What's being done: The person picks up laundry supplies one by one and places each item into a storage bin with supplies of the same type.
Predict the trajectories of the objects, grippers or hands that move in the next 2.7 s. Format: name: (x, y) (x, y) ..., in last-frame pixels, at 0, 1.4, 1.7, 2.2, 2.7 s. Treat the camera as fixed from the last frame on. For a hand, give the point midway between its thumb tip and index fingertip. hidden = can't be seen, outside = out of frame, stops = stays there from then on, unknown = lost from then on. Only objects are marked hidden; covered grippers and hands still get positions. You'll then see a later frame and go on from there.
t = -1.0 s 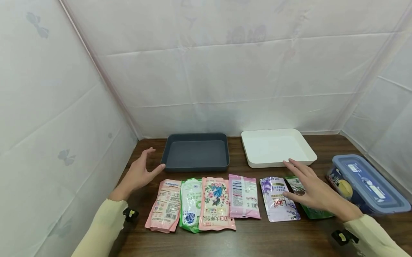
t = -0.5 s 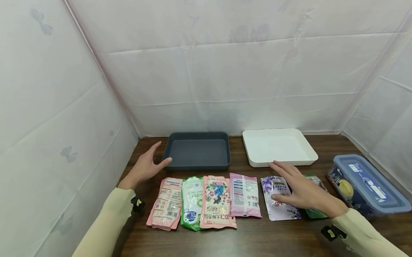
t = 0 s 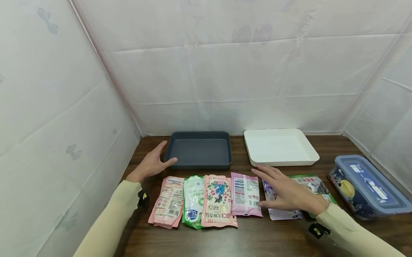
right hand: (251, 188) (238, 194) stops

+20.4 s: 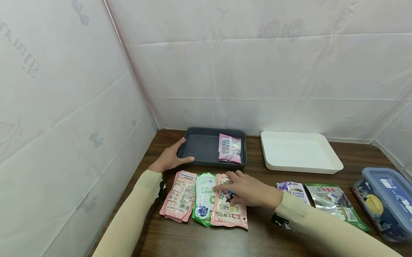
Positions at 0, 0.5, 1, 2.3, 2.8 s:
right hand: (216, 198) (217, 198) (217, 197) (222, 191) unknown

